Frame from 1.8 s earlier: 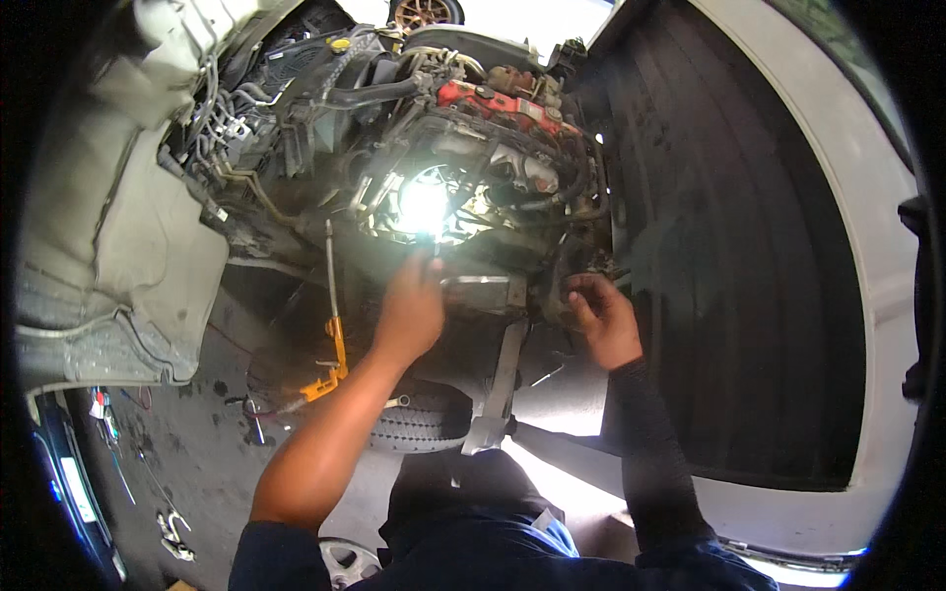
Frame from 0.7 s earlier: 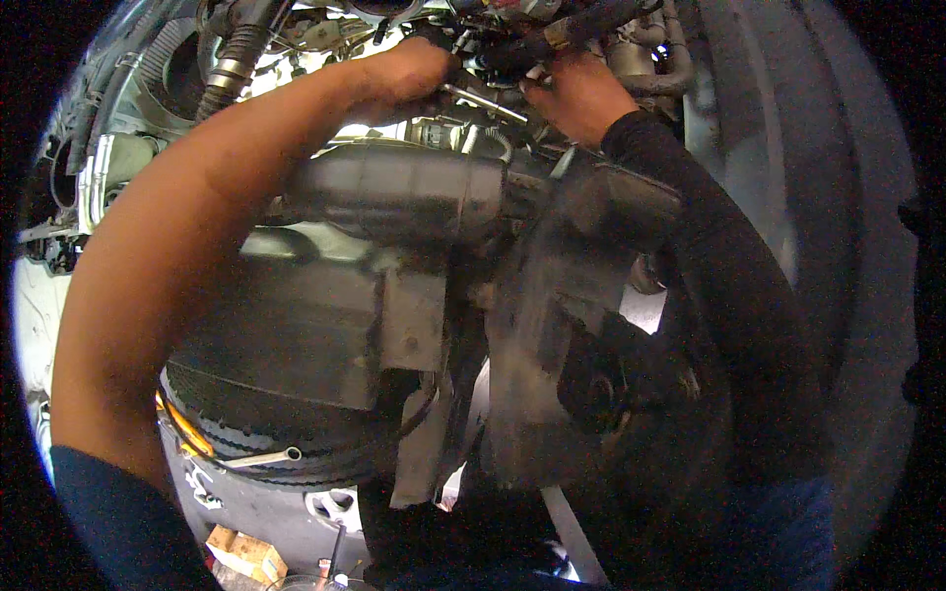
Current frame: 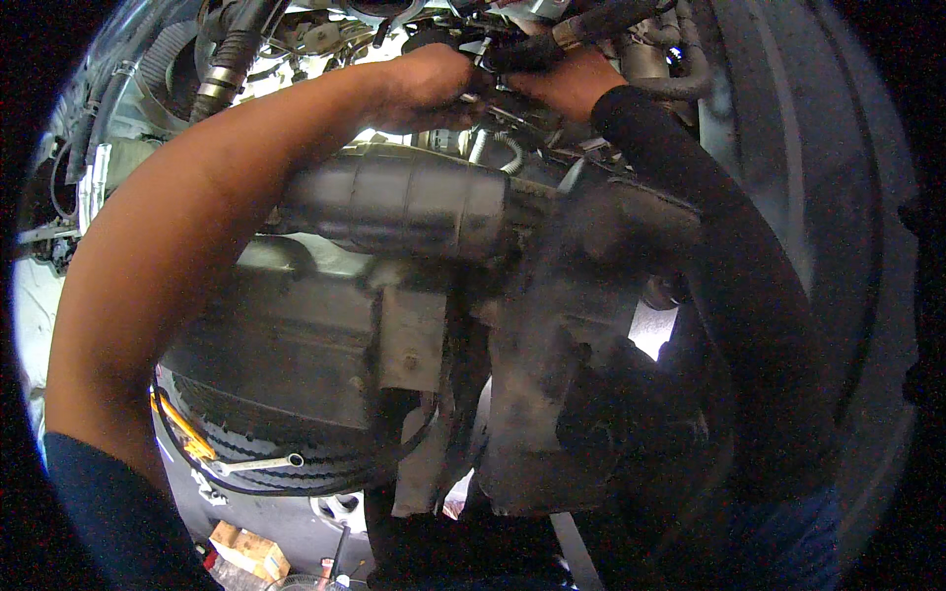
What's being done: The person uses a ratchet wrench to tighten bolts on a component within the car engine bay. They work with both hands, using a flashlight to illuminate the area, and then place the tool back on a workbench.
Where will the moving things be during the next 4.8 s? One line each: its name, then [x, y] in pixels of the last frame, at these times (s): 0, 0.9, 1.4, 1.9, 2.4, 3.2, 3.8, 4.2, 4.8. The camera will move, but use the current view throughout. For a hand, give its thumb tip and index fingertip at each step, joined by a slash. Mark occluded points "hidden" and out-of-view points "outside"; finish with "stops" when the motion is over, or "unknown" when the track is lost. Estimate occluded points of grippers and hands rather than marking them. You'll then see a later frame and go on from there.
chrome ratchet wrench with extension: [494, 108] [502, 120] [448, 116] [419, 133] [459, 100] [466, 91] [472, 95] [465, 92] [466, 89]
left hand: [484, 88]/[489, 104] [501, 83]/[506, 105] [452, 91]/[454, 114] [444, 126]/[442, 135] [435, 109]/[442, 90] [452, 81]/[439, 85] [449, 85]/[440, 80] [443, 97]/[439, 80] [474, 77]/[469, 54]
right hand: [504, 86]/[524, 70] [502, 118]/[512, 80] [492, 121]/[515, 75] [496, 110]/[507, 63] [495, 106]/[517, 67] [479, 99]/[518, 80] [485, 109]/[527, 91] [482, 99]/[519, 74] [486, 106]/[521, 78]

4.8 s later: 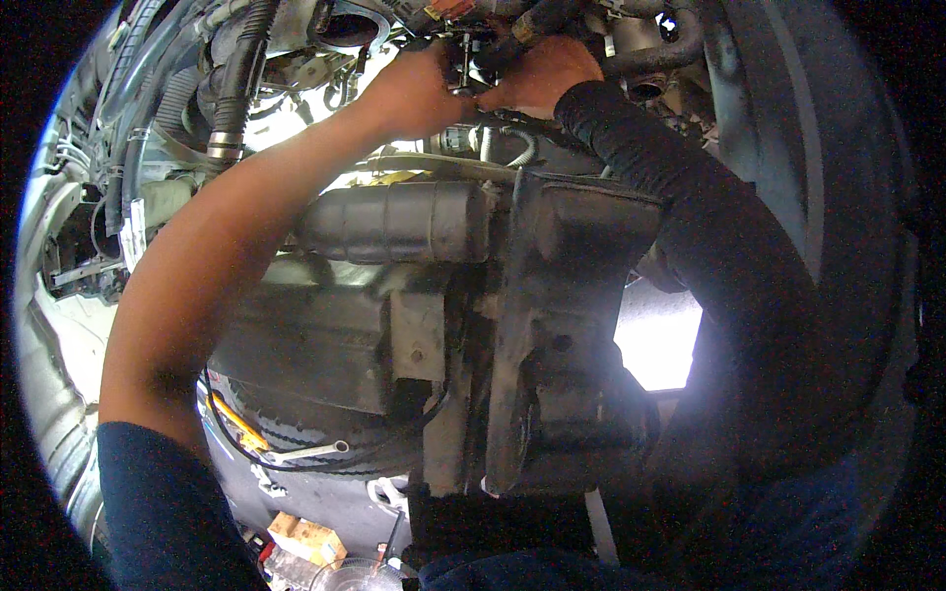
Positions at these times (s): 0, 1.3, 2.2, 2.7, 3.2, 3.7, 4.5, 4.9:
chrome ratchet wrench with extension: [463, 90] [467, 98] [458, 97] [455, 95] [462, 98] [463, 95] [460, 93] [441, 103]
left hand: [465, 78]/[459, 56] [458, 68]/[462, 64] [482, 107]/[466, 56] [447, 103]/[448, 72] [437, 89]/[435, 81] [442, 101]/[445, 73] [445, 103]/[438, 93] [450, 76]/[467, 89]

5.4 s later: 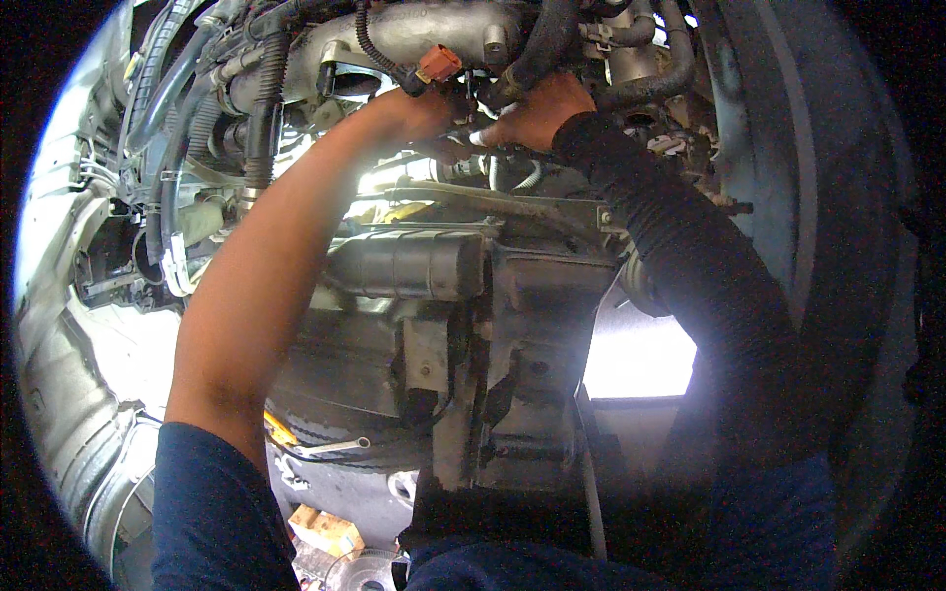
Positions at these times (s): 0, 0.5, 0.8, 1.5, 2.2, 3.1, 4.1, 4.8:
chrome ratchet wrench with extension: [463, 131] [460, 138] [476, 128] [445, 135] [447, 136] [454, 132] [478, 118] [502, 137]
right hand: [484, 141]/[513, 108] [488, 140]/[514, 109] [495, 135]/[515, 104] [494, 141]/[513, 106] [490, 137]/[512, 93] [480, 145]/[514, 101] [492, 121]/[511, 96] [516, 92]/[516, 77]

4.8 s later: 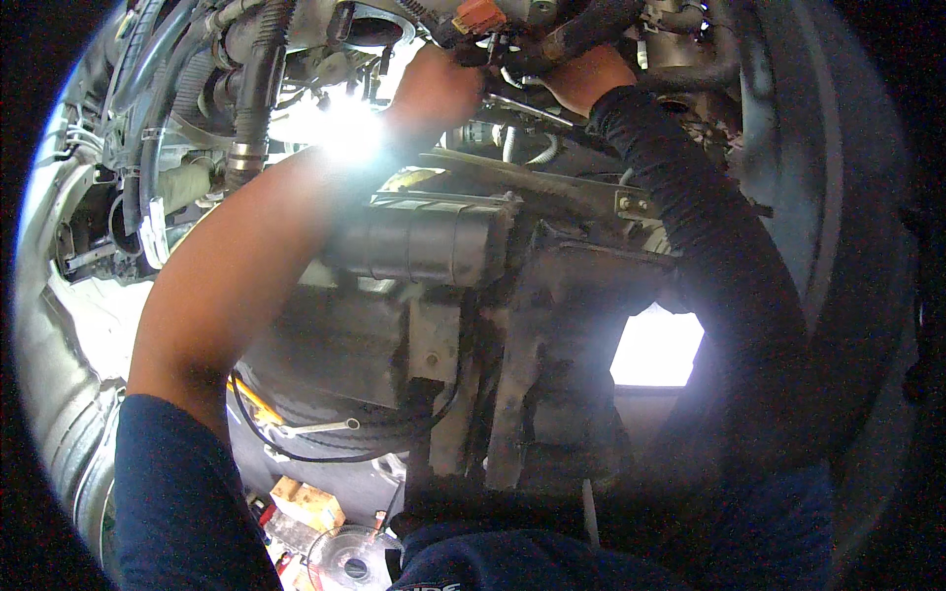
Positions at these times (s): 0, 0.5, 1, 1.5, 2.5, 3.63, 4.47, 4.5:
chrome ratchet wrench with extension: [520, 108] [527, 98] [525, 81] [519, 81] [508, 65] [511, 111] [501, 83] [501, 83]
left hand: [480, 70]/[488, 66] [488, 71]/[488, 68] [494, 69]/[480, 60] [496, 56]/[488, 64] [496, 66]/[481, 77] [525, 81]/[523, 85] [505, 66]/[486, 61] [505, 65]/[487, 60]
right hand: [539, 63]/[539, 48] [549, 65]/[541, 50] [549, 64]/[548, 43] [531, 66]/[546, 56] [529, 56]/[528, 41] [498, 147]/[519, 121] [478, 100]/[498, 89] [478, 97]/[499, 87]

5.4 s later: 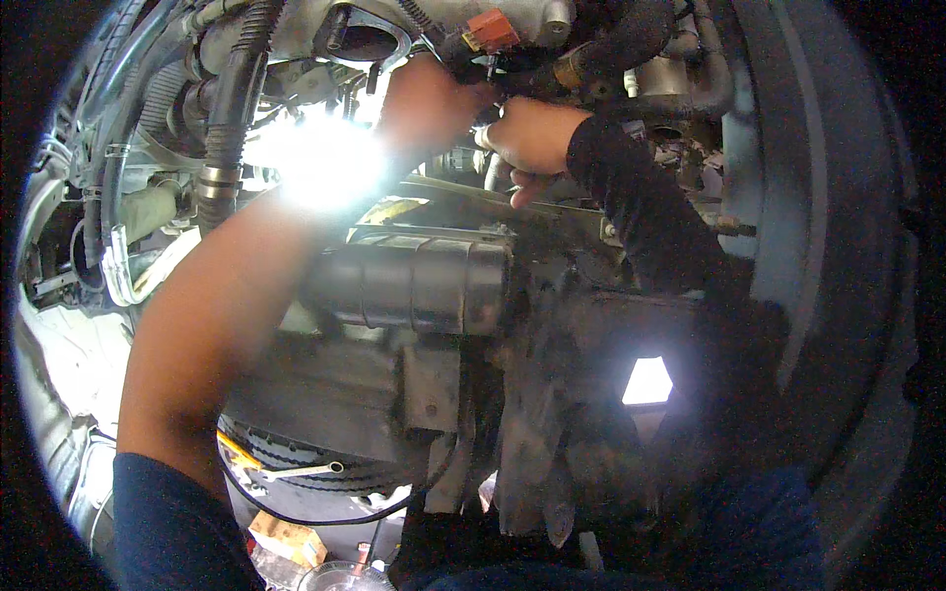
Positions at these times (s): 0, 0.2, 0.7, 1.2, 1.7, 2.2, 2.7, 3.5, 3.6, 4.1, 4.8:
chrome ratchet wrench with extension: [494, 112] [487, 105] [485, 130] [467, 147] [472, 139] [473, 146] [477, 142] [487, 135] stops
left hand: [482, 86]/[474, 87] [478, 94]/[466, 89] [482, 77]/[478, 71] [467, 84]/[469, 76] [460, 95]/[477, 66] [454, 92]/[467, 70] [469, 75]/[475, 73] [460, 59]/[476, 65] [460, 57]/[480, 61] [461, 72]/[477, 72] [449, 96]/[455, 88]
right hand: [478, 145]/[491, 157] [465, 129]/[473, 148] [495, 118]/[470, 121] [478, 119]/[469, 119] [475, 123]/[471, 121] [473, 122]/[469, 126] [474, 121]/[472, 120] [492, 115]/[482, 116] stops

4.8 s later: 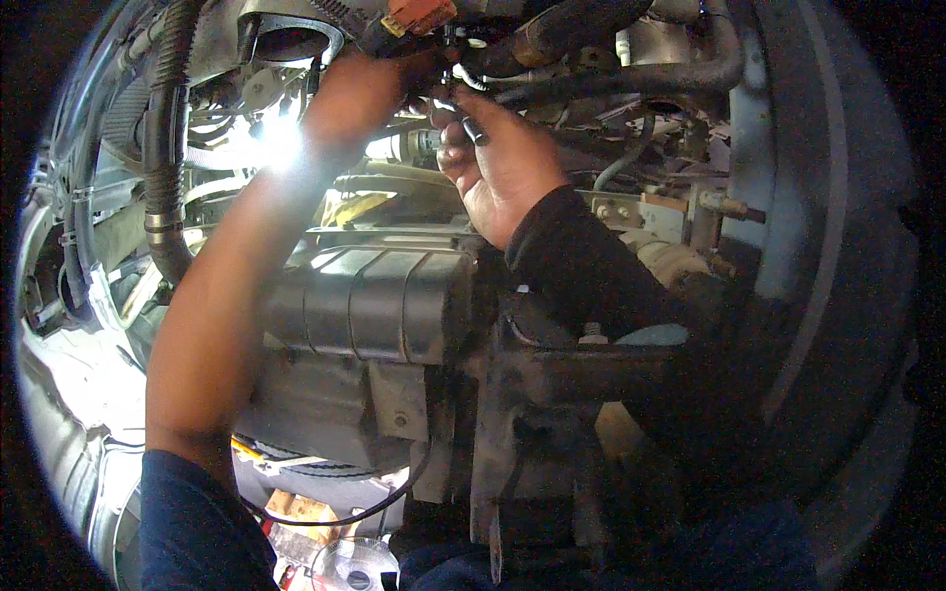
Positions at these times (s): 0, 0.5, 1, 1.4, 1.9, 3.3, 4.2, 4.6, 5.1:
chrome ratchet wrench with extension: [464, 118] [465, 128] [463, 125] [466, 114] [485, 112] [486, 96] [492, 95] [507, 97] [506, 100]
left hand: [416, 75]/[425, 65] [437, 84]/[447, 59] [424, 53]/[432, 56] [414, 32]/[432, 31] [423, 17]/[438, 20] [411, 46]/[425, 43] [424, 46]/[439, 38] [420, 58]/[428, 54] [424, 40]/[442, 43]
right hand: [456, 95]/[446, 97] [457, 100]/[452, 103] [455, 100]/[456, 103] [455, 96]/[454, 99] [479, 99]/[460, 100] [435, 104]/[440, 105] [437, 95]/[445, 107] [453, 93]/[449, 120] [454, 94]/[445, 100]

